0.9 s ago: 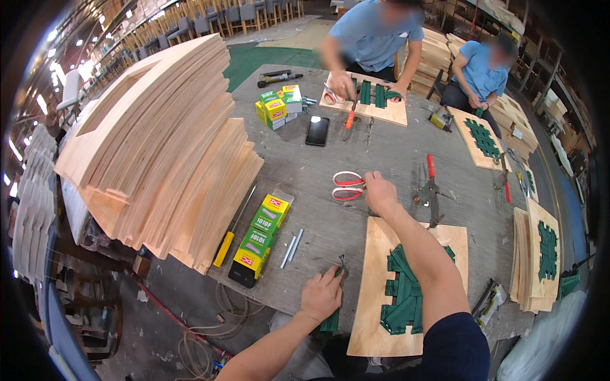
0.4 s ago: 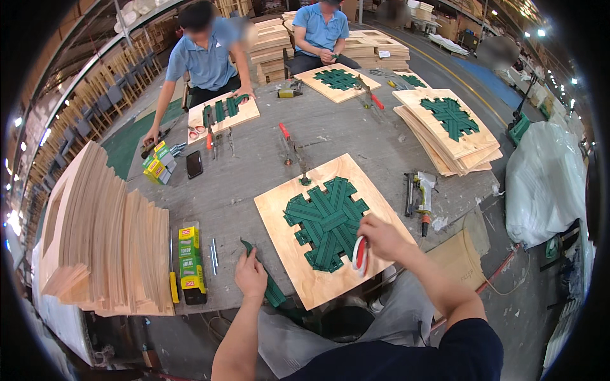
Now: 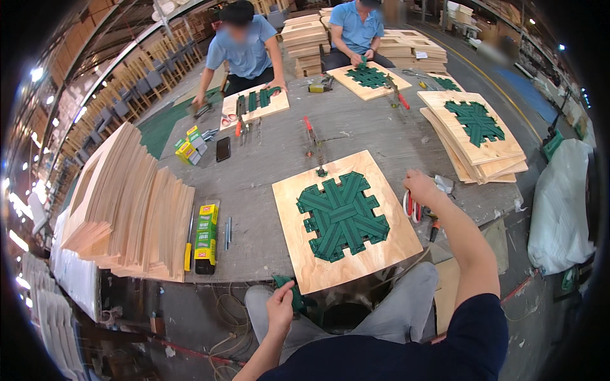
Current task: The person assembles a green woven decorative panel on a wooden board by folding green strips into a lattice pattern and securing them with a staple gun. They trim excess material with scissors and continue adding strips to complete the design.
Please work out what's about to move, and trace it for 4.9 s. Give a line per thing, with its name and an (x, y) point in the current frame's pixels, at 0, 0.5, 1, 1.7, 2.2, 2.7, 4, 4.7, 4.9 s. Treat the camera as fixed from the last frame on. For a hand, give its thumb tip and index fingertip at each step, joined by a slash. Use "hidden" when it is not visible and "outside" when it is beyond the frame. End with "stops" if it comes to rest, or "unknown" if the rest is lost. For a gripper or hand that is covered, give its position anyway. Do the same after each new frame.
red-and-white handled scissors: (412, 202) (402, 192) (402, 192) (421, 192) hidden hidden hidden hidden hidden
loose green webbing strip: (291, 293) (301, 310) (303, 314) (275, 270) (276, 270) (275, 267) (274, 287) (283, 287) (282, 287)
wooden board with green woven lattice: (343, 217) (343, 217) (343, 217) (343, 217) (343, 217) (343, 217) (343, 204) (411, 203) (465, 162)
pneumatic staple gun: (437, 205) (431, 199) (438, 195) (448, 197) stops
red-handled toggle clamp: (314, 145) (314, 145) (314, 145) (314, 145) (314, 145) (325, 135) (312, 128) stops
left hand: (289, 290)/(290, 282) (296, 299)/(299, 295) (299, 300)/(305, 297) (266, 251)/(271, 241) (279, 226)/(276, 220) (277, 229)/(275, 221) (274, 280)/(277, 272) (281, 285)/(287, 279) (279, 284)/(286, 279)
right hand: (410, 190)/(406, 190) (430, 188)/(438, 177) (442, 193)/(452, 182) (421, 189)/(426, 183) (324, 128)/(327, 124) (303, 106)/(308, 108) (368, 244)/(363, 237) (457, 251)/(454, 230) (494, 217)/(490, 204)

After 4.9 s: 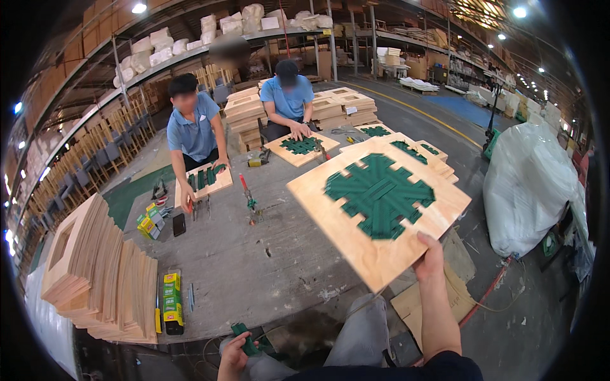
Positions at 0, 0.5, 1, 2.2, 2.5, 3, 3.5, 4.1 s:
loose green webbing strip: (247, 340) (255, 339) (261, 340) (290, 302) (281, 305) (283, 308) (281, 308) (296, 303)
wooden board with green woven lattice: (379, 197) (407, 155) (408, 160) (400, 159) stops
bare plywood frame with square opening: (67, 240) (67, 240) (67, 240) (67, 240) (63, 244) (68, 243) (78, 240) (83, 180)
left hand: (244, 337)/(249, 332) (250, 332)/(253, 327) (253, 331)/(258, 327) (202, 316)/(192, 296) (93, 237)/(77, 223) (91, 239)/(73, 231) (91, 269)/(78, 243) (34, 258)/(48, 220)
right hand: (418, 233)/(414, 223) (429, 170)/(437, 170) (391, 199)/(397, 183) (283, 294)/(282, 297) (288, 303)/(283, 297) (291, 307)/(286, 300) (289, 306)/(284, 300) (295, 293)/(291, 286)

